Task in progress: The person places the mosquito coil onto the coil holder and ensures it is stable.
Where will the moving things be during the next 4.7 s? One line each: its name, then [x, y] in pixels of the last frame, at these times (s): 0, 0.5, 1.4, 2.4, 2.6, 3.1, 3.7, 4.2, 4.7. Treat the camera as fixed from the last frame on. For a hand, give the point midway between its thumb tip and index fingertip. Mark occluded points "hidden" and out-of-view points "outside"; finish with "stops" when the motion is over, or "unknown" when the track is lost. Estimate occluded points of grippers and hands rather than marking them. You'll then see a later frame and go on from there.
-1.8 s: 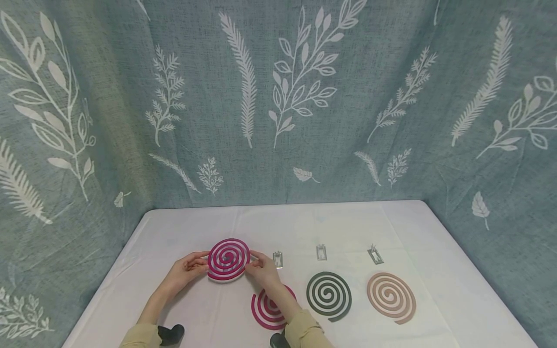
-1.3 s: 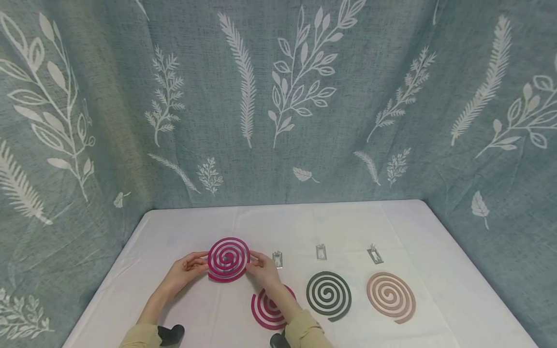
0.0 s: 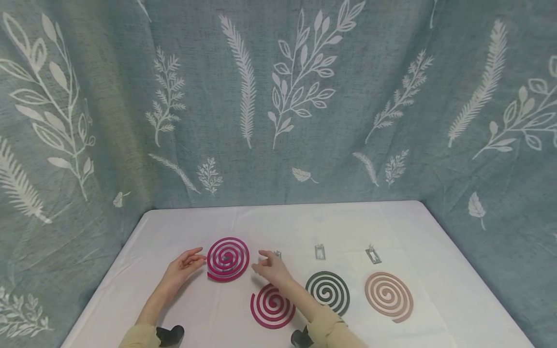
magenta mosquito coil: [273, 305] [273, 305] [273, 305] [276, 299] [275, 299] [275, 298] [277, 275] [281, 253] [280, 239]
left hand: [195, 250] [186, 233] [254, 279] [254, 293] [254, 292] [254, 293] [254, 270] [253, 251] [251, 240]
right hand: [246, 256] [257, 261] [283, 289] [283, 293] [282, 296] [279, 294] [281, 267] [286, 248] [287, 236]

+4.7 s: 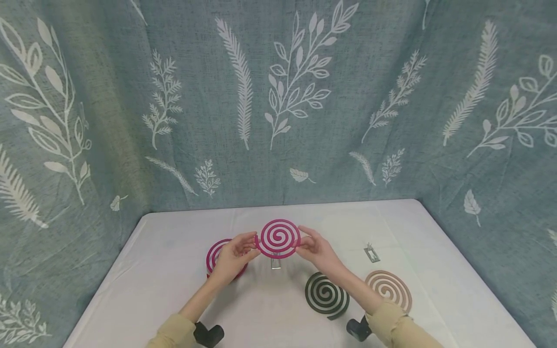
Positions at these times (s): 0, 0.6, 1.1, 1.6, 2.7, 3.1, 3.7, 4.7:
magenta mosquito coil: [278, 239] [278, 240] [278, 247] [277, 251] stops
left hand: [249, 240] [250, 242] [252, 249] [252, 253] stops
right hand: [285, 236] [282, 240] [282, 248] stops

